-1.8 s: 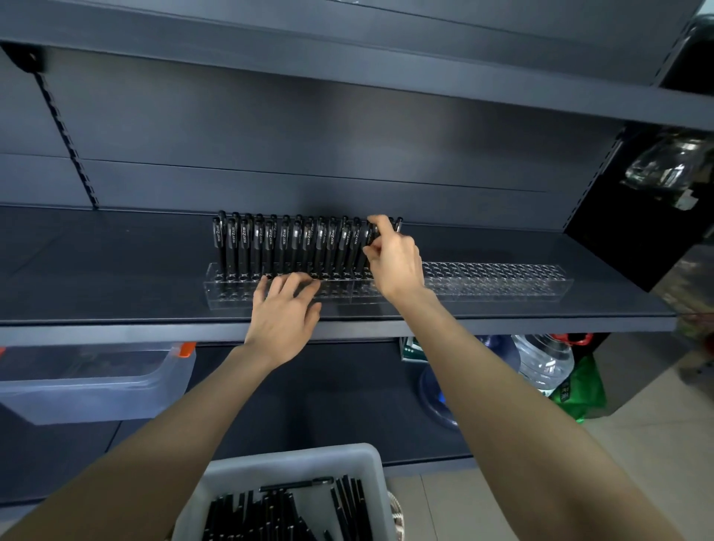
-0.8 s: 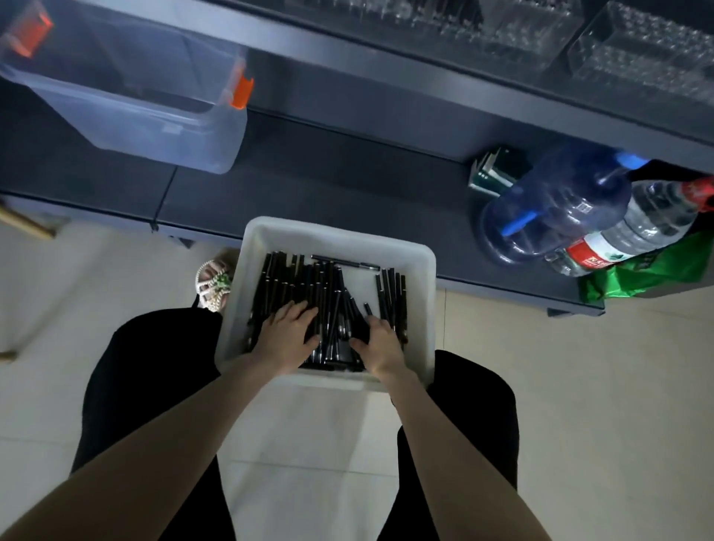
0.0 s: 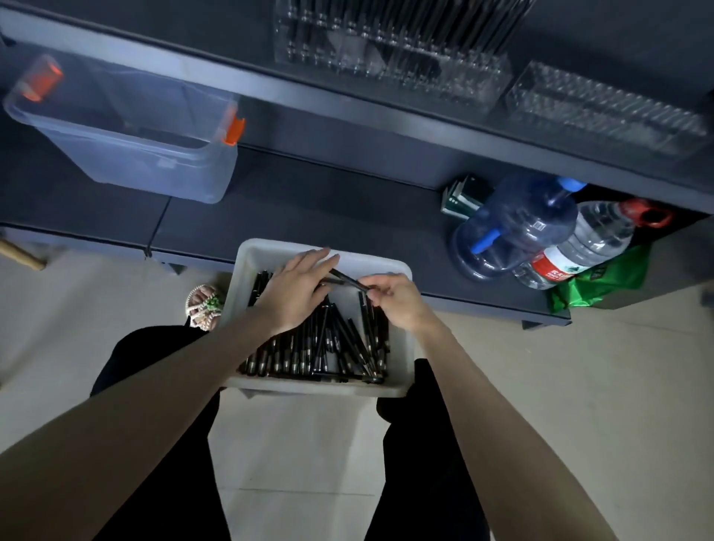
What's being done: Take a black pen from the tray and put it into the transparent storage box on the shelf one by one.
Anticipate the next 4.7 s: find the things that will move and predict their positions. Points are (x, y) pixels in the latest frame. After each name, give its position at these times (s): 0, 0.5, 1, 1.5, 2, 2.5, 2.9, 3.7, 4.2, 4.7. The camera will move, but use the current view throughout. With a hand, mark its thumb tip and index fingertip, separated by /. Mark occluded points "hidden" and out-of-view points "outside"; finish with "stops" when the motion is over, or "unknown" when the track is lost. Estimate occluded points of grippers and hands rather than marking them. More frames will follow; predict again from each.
black pen: (353, 281) (470, 120) outside (513, 13) (501, 15) hidden hidden hidden hidden hidden
black pen: hidden hidden hidden hidden hidden hidden hidden (341, 320) (370, 263) (525, 91)
left hand: (328, 282)/(334, 251) (416, 163)/(414, 156) (450, 87)/(450, 30) (406, 106)/(416, 49) (407, 103)/(414, 55) (390, 134)/(390, 93) (326, 287)/(325, 258) (304, 329)/(303, 302) (333, 272)/(341, 253) (463, 144)/(460, 106)
right hand: (371, 291)/(359, 282) (498, 97)/(529, 65) outside outside outside (473, 98)/(492, 60) (368, 298)/(376, 277) (346, 329)/(344, 322) (382, 266)/(394, 253) (547, 76)/(605, 24)

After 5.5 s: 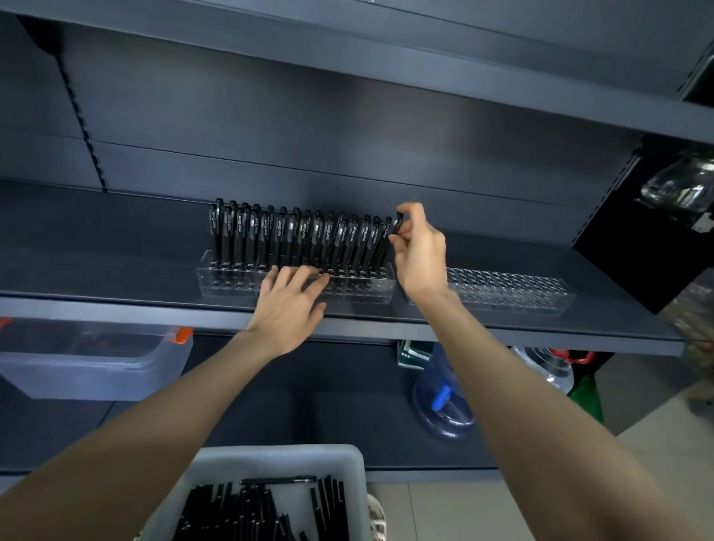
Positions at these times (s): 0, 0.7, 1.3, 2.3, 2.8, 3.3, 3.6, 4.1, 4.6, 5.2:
black pen: hidden hidden hidden (284, 501) (380, 355) (423, 238) (405, 237) (391, 248) (384, 249) hidden
left hand: (322, 301)/(323, 273) (316, 300)/(318, 273) (244, 525)/(245, 488) (258, 505)/(268, 467) (348, 393)/(350, 380) (347, 291)/(344, 262) (329, 307)/(331, 282) (327, 308)/(330, 285) (315, 314)/(319, 284) outside/(199, 515)
right hand: (406, 240)/(400, 209) (390, 259)/(398, 220) (301, 521)/(311, 494) (305, 514)/(299, 494) (387, 341)/(417, 317) (430, 227)/(449, 206) (414, 227)/(426, 210) (404, 247)/(402, 223) (385, 274)/(398, 239) (262, 540)/(276, 510)

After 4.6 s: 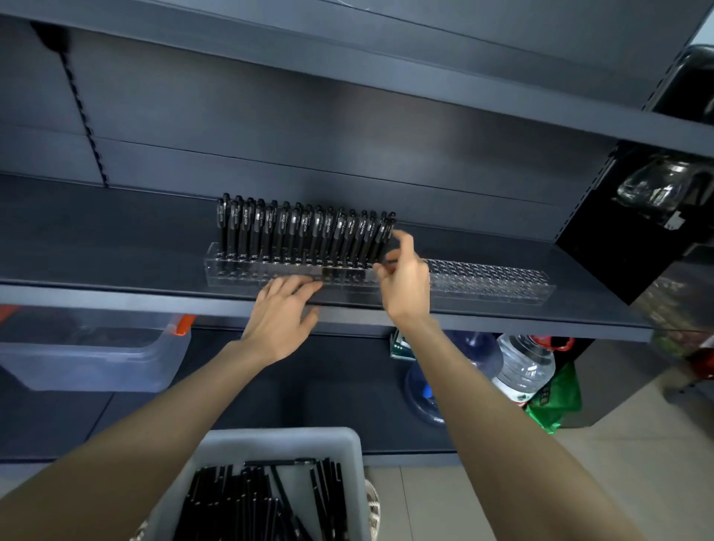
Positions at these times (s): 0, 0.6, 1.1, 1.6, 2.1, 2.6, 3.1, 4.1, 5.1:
black pen: hidden hidden hidden (259, 480) (251, 319) (235, 216) (220, 228) stops
left hand: (316, 301)/(319, 274) (203, 529)/(206, 492) outside/(223, 511) (223, 488)/(235, 449) (200, 358)/(206, 355) (198, 277)/(192, 245) (205, 268)/(207, 250) (186, 357)/(186, 333) outside/(160, 514)
right hand: (381, 264)/(393, 232) (267, 512)/(279, 487) outside/(280, 540) (267, 490)/(252, 473) (261, 315)/(274, 285) (239, 199)/(246, 180) (224, 215)/(225, 199) (224, 319)/(234, 301) outside/(260, 527)

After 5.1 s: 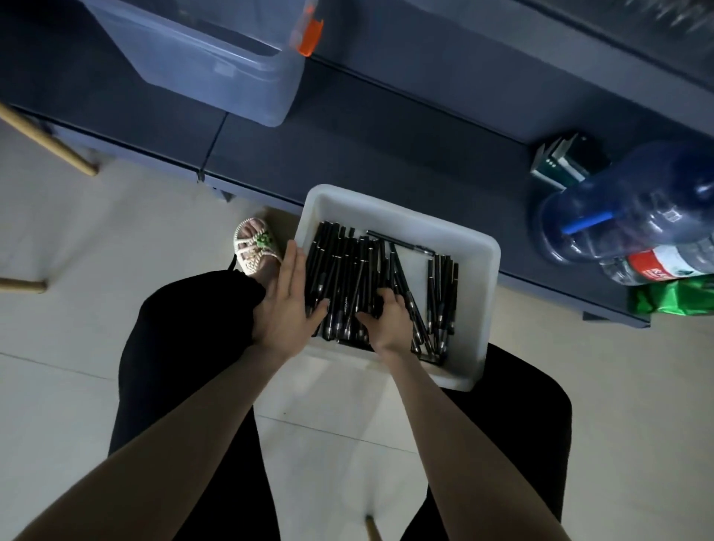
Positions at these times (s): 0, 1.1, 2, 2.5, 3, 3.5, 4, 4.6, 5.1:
black pen: hidden hidden hidden hidden hidden hidden hidden (385, 299) (405, 229)
left hand: (328, 303)/(300, 251) (452, 69)/(452, 76) outside outside outside (349, 81)/(343, 37) (325, 306)/(297, 257) (325, 305)/(297, 258) (355, 237)/(366, 198)
right hand: (358, 310)/(377, 290) outside outside outside outside (469, 80)/(500, 32) (362, 317)/(379, 294) (368, 323)/(376, 331) (433, 250)/(430, 241)

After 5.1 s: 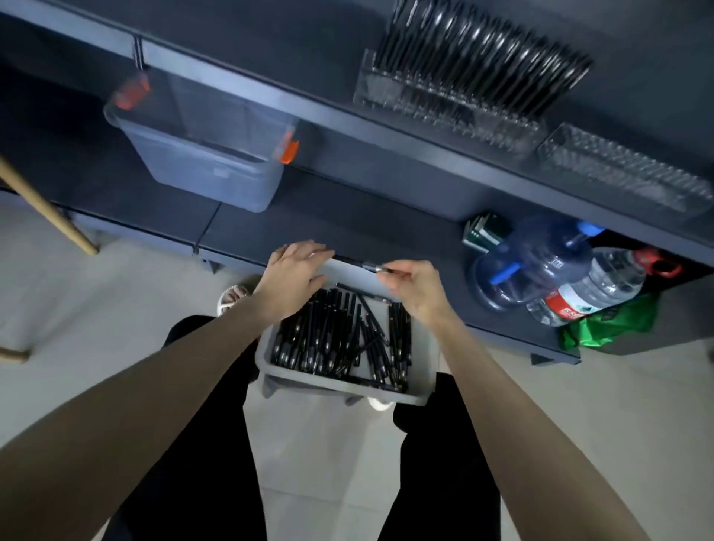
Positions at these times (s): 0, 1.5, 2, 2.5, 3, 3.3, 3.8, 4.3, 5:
black pen: (359, 263) (418, 38) hidden hidden hidden hidden hidden hidden hidden
black pen: hidden hidden hidden hidden hidden hidden (339, 329) (349, 321) (445, 93)
left hand: (325, 271)/(331, 244) (371, 87)/(368, 48) (363, 97)/(355, 53) (307, 289)/(289, 261) (303, 335)/(278, 302) (302, 337)/(277, 304) (302, 337)/(277, 304) (309, 324)/(294, 288) (397, 132)/(405, 114)
right hand: (379, 275)/(377, 270) (430, 33)/(432, 2) (427, 53)/(444, 4) (358, 294)/(363, 280) (326, 351)/(344, 339) (320, 359)/(332, 357) (324, 352)/(332, 360) (351, 330)/(353, 324) (464, 79)/(506, 45)

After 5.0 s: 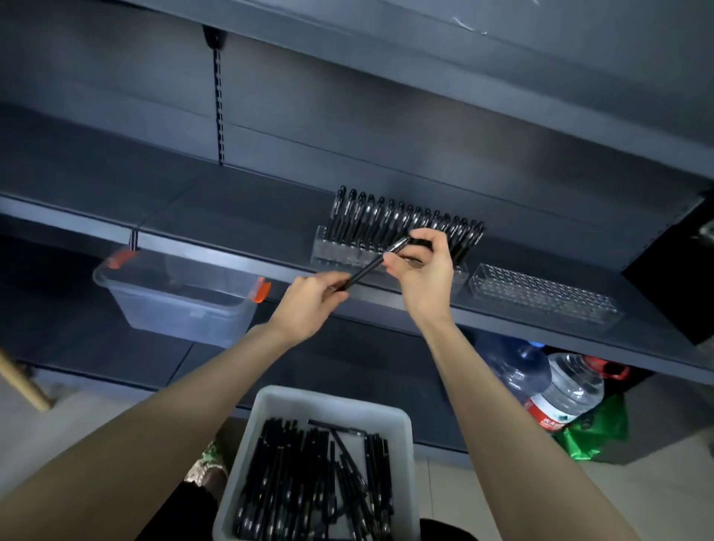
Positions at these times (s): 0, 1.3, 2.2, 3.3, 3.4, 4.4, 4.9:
black pen: (374, 263) (367, 219) hidden hidden hidden hidden hidden
black pen: hidden hidden hidden (320, 460) (318, 449) (391, 237) (385, 217)
left hand: (342, 291)/(348, 276) (320, 250)/(314, 226) (284, 387)/(271, 357) (271, 486)/(249, 452) (270, 489)/(255, 447) (345, 267)/(334, 237) (328, 250)/(315, 224)
right hand: (385, 255)/(408, 237) (375, 210)/(377, 188) (330, 378)/(340, 357) (317, 493)/(321, 498) (321, 483)/(327, 481) (401, 224)/(425, 203) (390, 210)/(403, 188)

